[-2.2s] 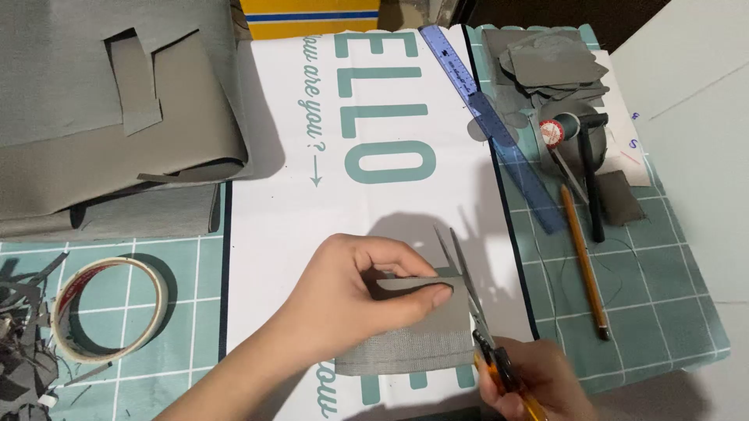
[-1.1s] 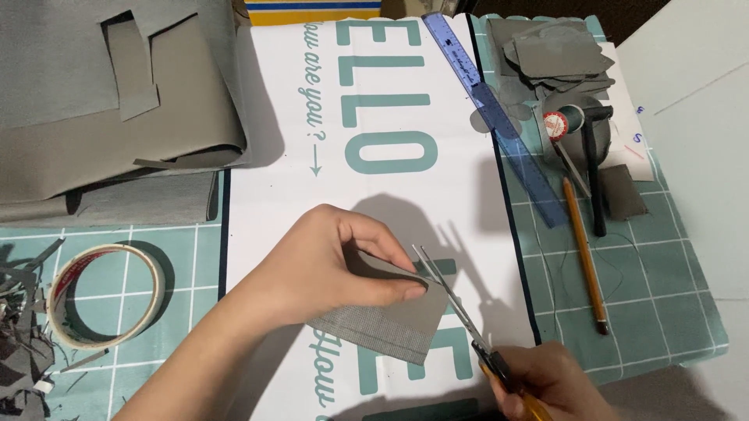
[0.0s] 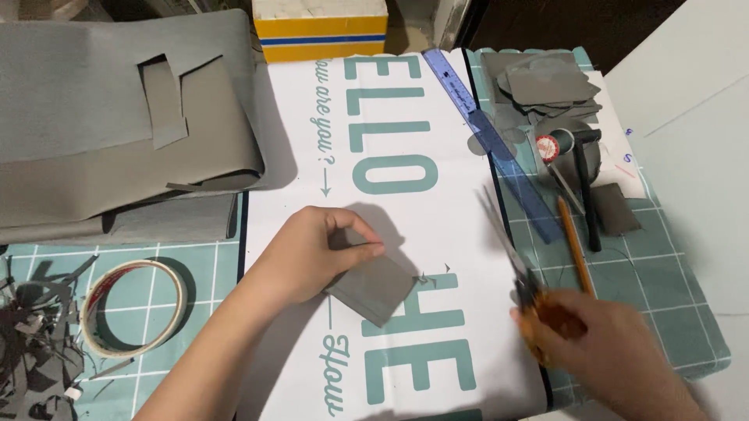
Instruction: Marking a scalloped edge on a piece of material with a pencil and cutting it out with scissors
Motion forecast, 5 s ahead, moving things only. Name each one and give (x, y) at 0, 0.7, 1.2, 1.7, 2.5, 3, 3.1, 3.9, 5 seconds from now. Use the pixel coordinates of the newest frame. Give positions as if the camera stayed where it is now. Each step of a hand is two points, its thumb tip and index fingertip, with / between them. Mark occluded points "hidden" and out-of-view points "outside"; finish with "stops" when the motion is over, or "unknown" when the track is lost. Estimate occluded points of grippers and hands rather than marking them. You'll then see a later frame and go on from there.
small gray fabric pocket piece: (374, 284) (338, 250) (348, 266) (348, 266) (348, 266) (348, 266) (348, 266) (358, 280) (390, 219)
orange-handled scissors: (523, 278) (499, 242) stops
left hand: (380, 249)/(378, 253) (393, 299)/(407, 266) (331, 345)/(350, 327) (455, 358)/(447, 288) outside/(170, 381) outside/(96, 392) outside/(109, 390) (325, 183)/(342, 191) (364, 211)/(361, 198)
right hand: (526, 322)/(539, 310) (498, 285)/(516, 260) (422, 306)/(422, 273) (470, 283)/(459, 265) (476, 310)/(460, 300) (432, 303)/(428, 297) (419, 302)/(421, 297) (357, 284)/(384, 257) (421, 234)/(422, 218)

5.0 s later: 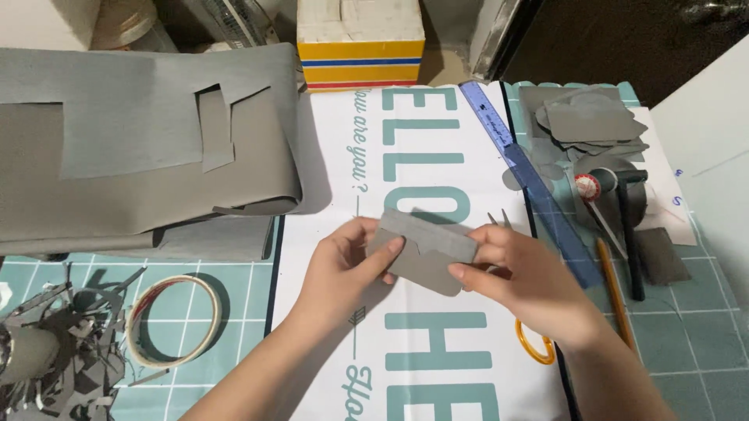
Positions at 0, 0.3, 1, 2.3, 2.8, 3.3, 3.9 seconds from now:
small gray fabric pocket piece: (424, 253) (427, 243) (435, 239) (431, 236) (427, 235) (415, 261) (414, 258)
left hand: (398, 245)/(396, 230) (401, 244)/(400, 243) (416, 262)/(411, 231) (406, 248)/(399, 216) (401, 246)/(395, 214) (414, 290)/(390, 227) (441, 330)/(430, 267)
right hand: (453, 270)/(455, 252) (469, 251)/(473, 232) (483, 239)/(482, 218) (474, 245)/(484, 221) (466, 255)/(472, 230) (626, 280)/(644, 292) (635, 282)/(643, 295)

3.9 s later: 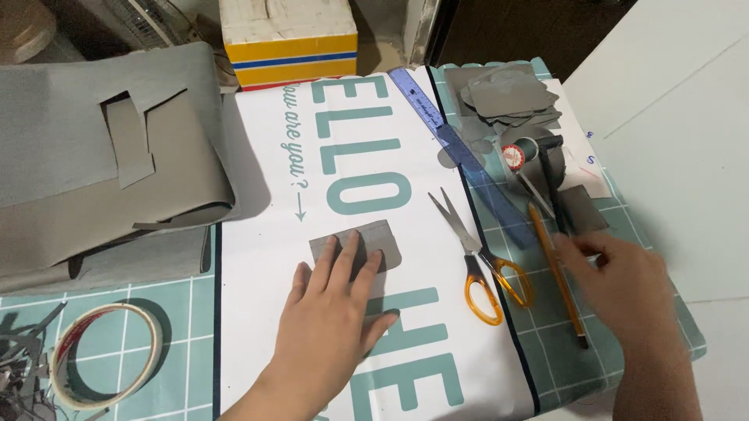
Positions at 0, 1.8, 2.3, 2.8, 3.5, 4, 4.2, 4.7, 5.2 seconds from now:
small gray fabric pocket piece: (357, 249) (359, 262) (359, 262) (370, 264) (401, 279) (387, 276) (384, 272) (395, 273) (394, 272)
orange pencil: (557, 274) (682, 264) (569, 311) (434, 328) (501, 267) (443, 243) (445, 226) (443, 228) (440, 235)
left hand: (393, 315)/(374, 255) (80, 263)/(93, 224) unknown
right hand: (558, 241)/(568, 251) (673, 250)/(673, 237) (513, 267)/(491, 273) (403, 333)/(406, 317) (482, 263)/(486, 269) (382, 237)/(403, 250) (386, 231)/(398, 255) (392, 224)/(420, 228) (402, 230)/(426, 257)

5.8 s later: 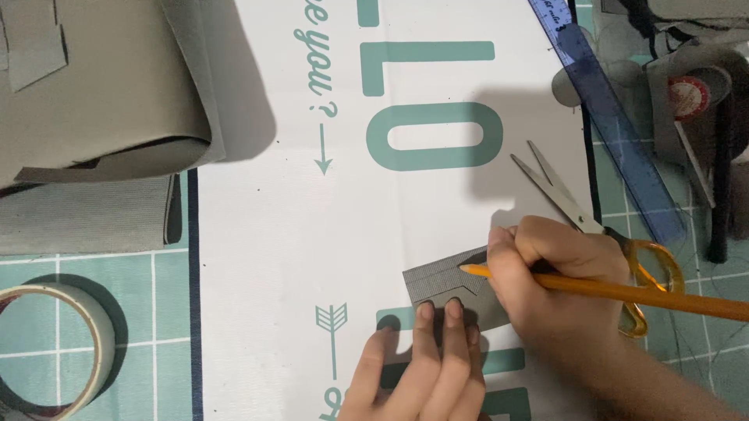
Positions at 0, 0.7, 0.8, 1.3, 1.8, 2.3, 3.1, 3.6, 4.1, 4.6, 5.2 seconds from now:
small gray fabric pocket piece: (462, 291) (462, 292) (461, 292) (445, 283) (444, 283) (445, 284) (465, 292) (443, 288) (443, 290) (443, 291) (471, 292)
orange pencil: (611, 291) (609, 305) (604, 309) (585, 321) (583, 321) (585, 322) (610, 268) (595, 311) (595, 311) (595, 312) (620, 263)
left hand: (472, 367)/(469, 335) (470, 358)/(468, 335) (472, 362)/(468, 335) (477, 376)/(467, 340) (477, 376)/(467, 341) (476, 376)/(468, 342) (474, 376)/(470, 329) (481, 381)/(470, 344) (486, 389)/(469, 343) stops
right hand: (495, 231)/(543, 289) (486, 238)/(536, 298) (479, 237)/(539, 299) (433, 268)/(479, 319) (426, 275)/(480, 320) (427, 271)/(473, 319) (468, 236)/(522, 277) (428, 274)/(477, 312) (429, 274)/(479, 312) (427, 273)/(479, 312) (491, 215)/(525, 247)

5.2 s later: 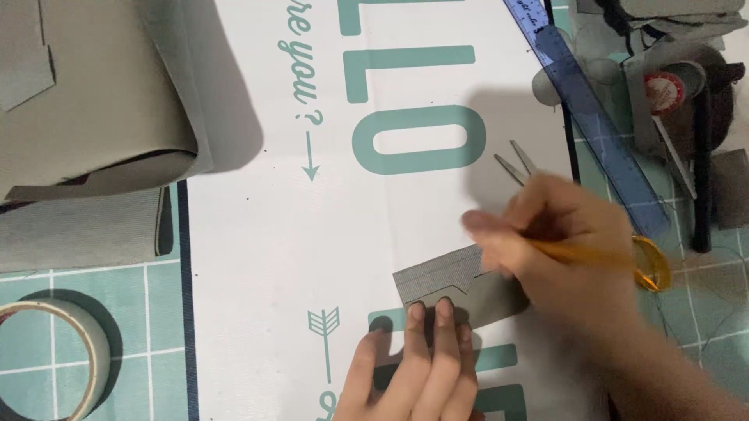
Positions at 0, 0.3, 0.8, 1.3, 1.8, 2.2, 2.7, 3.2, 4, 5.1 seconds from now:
small gray fabric pocket piece: (456, 290) (454, 289) (453, 289) (452, 291) (430, 289) (453, 287) (459, 279) stops
orange pencil: (597, 256) (608, 254) (603, 256) (595, 260) (579, 303) (600, 271) (517, 347) (501, 346) (505, 349) (513, 347)
left hand: (470, 384)/(460, 325) (469, 373)/(462, 329) (470, 384)/(460, 328) (469, 381)/(459, 326) (476, 388)/(460, 336) (466, 378)/(457, 329) (471, 327)/(454, 319) (462, 335)/(440, 333) (465, 343)/(456, 321) (459, 341)/(456, 322)
right hand: (473, 214)/(507, 244) (468, 214)/(503, 290) (462, 217)/(522, 271) (449, 220)/(496, 281) (401, 286)/(436, 303) (463, 252)/(475, 238) (486, 336)/(497, 335) (464, 338)/(484, 346) stops

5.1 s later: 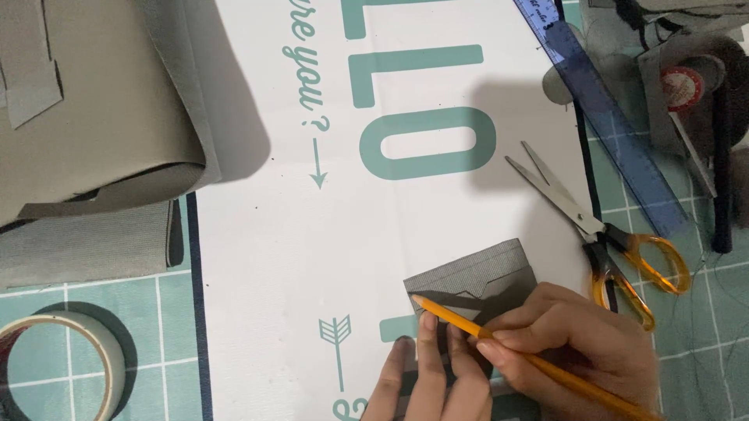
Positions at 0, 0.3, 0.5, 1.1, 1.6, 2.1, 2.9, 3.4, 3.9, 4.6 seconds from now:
orange pencil: (532, 359) (533, 359) (532, 358) (536, 353) (544, 347) (553, 346) (549, 360) (547, 358) (559, 355) (572, 351)
left hand: (476, 351)/(472, 332) (482, 347)/(470, 333) (481, 354)/(474, 336) (490, 344)/(465, 338) (489, 345)/(471, 336) (493, 347)/(471, 338) (486, 370)/(488, 338) stops
right hand: (483, 346)/(507, 354) (482, 346)/(505, 353) (482, 345)/(507, 353) (483, 334)/(510, 349) (494, 330)/(513, 345) (504, 321)/(538, 355) (492, 331)/(511, 338) (493, 324)/(510, 338) (510, 323)/(529, 344) (514, 309)/(533, 333)

